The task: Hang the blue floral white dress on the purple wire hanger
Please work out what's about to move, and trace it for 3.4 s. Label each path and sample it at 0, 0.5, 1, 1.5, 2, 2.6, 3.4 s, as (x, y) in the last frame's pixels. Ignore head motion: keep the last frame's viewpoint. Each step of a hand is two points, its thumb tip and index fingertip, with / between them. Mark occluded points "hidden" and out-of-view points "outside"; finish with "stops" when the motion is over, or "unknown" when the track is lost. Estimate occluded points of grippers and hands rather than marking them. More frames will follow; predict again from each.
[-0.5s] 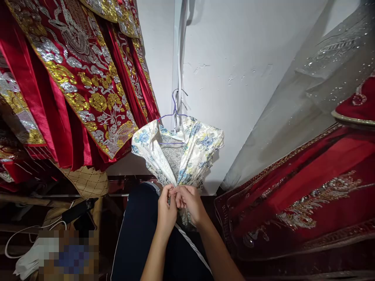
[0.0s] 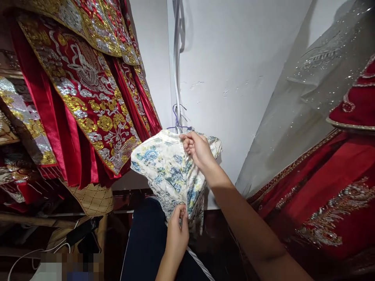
blue floral white dress: (176, 172) (189, 179) (179, 172) (191, 186) (203, 220) (218, 223) (177, 175)
purple wire hanger: (177, 128) (177, 128) (172, 136) (168, 137) (175, 137) stops
left hand: (189, 212)/(190, 215) (185, 140)/(186, 142) (133, 170)/(135, 171) (169, 188)/(170, 189) (207, 210)/(213, 212) (199, 227)/(189, 231) (145, 172)/(149, 165)
right hand: (186, 133)/(181, 136) (187, 144)/(182, 150) (183, 191)/(180, 199) (192, 195)/(189, 197) (205, 197)/(199, 196) (226, 212)/(224, 216) (202, 153)/(196, 155)

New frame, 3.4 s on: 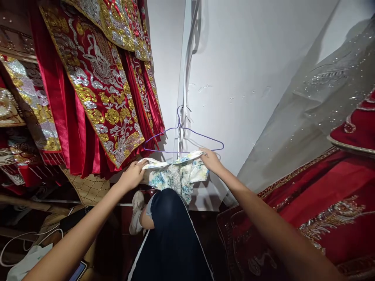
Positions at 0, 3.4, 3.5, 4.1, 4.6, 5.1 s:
blue floral white dress: (176, 173) (179, 171) (186, 167) (185, 162) (176, 169) (174, 170)
purple wire hanger: (182, 138) (199, 135) (202, 129) (185, 135) (184, 137) (181, 138)
left hand: (145, 167)/(148, 161) (173, 142)/(179, 144) (165, 146)/(174, 148) (174, 173)/(173, 168) (166, 185)/(164, 181) (166, 192)/(149, 182)
right hand: (202, 155)/(196, 156) (208, 156)/(218, 135) (210, 151)/(221, 130) (191, 171)/(190, 165) (180, 184)/(181, 184) (183, 195)/(181, 193)

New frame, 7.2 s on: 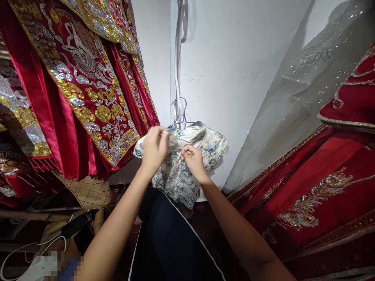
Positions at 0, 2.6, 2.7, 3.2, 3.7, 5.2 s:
blue floral white dress: (182, 168) (180, 178) (182, 176) (196, 168) (211, 173) (183, 164)
purple wire hanger: (183, 122) (188, 136) (189, 134) (185, 124) (188, 124) (166, 119)
left hand: (165, 134)/(166, 135) (156, 137)/(161, 134) (156, 137)/(163, 131) (153, 130)/(152, 128) (159, 129)/(161, 125) (155, 152)/(144, 139)
right hand: (184, 153)/(183, 155) (197, 166)/(194, 163) (203, 162)/(196, 151) (221, 127)/(217, 137) (211, 130)/(203, 135) unknown

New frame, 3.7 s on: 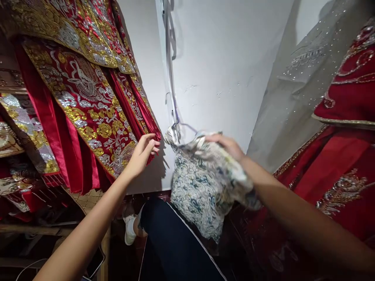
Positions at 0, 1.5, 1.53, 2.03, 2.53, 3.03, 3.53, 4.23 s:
blue floral white dress: (205, 180) (181, 171) (181, 169) (183, 175) (181, 170) (174, 169) (177, 171) (179, 170)
purple wire hanger: (183, 131) (163, 128) (163, 127) (175, 138) stops
left hand: (154, 139)/(157, 134) (153, 160)/(142, 149) (154, 161)/(143, 150) (163, 163)/(160, 162) (162, 161)/(160, 166) (167, 188)/(168, 186) (181, 201)/(177, 191) (184, 204)/(183, 208)

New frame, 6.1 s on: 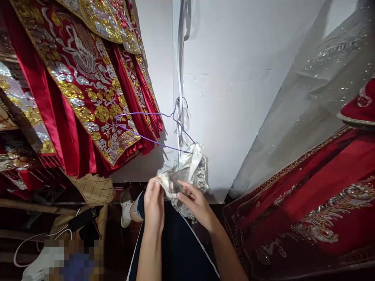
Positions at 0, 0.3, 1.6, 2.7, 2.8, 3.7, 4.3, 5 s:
blue floral white dress: (185, 178) (188, 203) (173, 174) (189, 173) (189, 173) (187, 170) (193, 172) (181, 162)
purple wire hanger: (164, 129) (176, 132) (183, 134) (181, 127) (182, 126) (175, 121) (143, 128) (191, 128)
left hand: (160, 184)/(164, 184) (182, 182)/(184, 174) (148, 140)/(152, 135) (147, 140)/(152, 134) (146, 140)/(152, 134) (149, 130)/(148, 133) (149, 130)/(147, 137) unknown
right hand: (179, 195)/(177, 184) (183, 183)/(180, 185) (192, 155)/(187, 157) (215, 139)/(221, 123) (214, 140)/(213, 132) unknown

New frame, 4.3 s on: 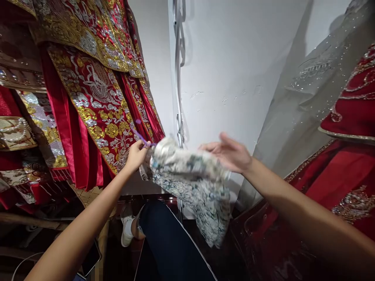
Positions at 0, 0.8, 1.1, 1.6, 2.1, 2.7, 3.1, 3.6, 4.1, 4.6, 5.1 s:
blue floral white dress: (195, 183) (182, 174) (177, 168) (180, 177) (184, 180) (187, 175) (189, 179) (192, 185) (177, 166) (198, 202) (193, 208)
purple wire hanger: (146, 142) (191, 141) (181, 133) (183, 144) (187, 145) (188, 144) (188, 144) (188, 144) (181, 144) (175, 145) (175, 145)
right hand: (215, 141)/(194, 143) (209, 158)/(215, 141) (203, 150)/(208, 131) (189, 198)/(184, 205) (190, 198)/(191, 208) (187, 209)/(188, 220) (192, 153)/(190, 159) (190, 152)/(189, 160) (189, 171)/(189, 180) (201, 197)/(199, 207) (190, 187)/(188, 186)

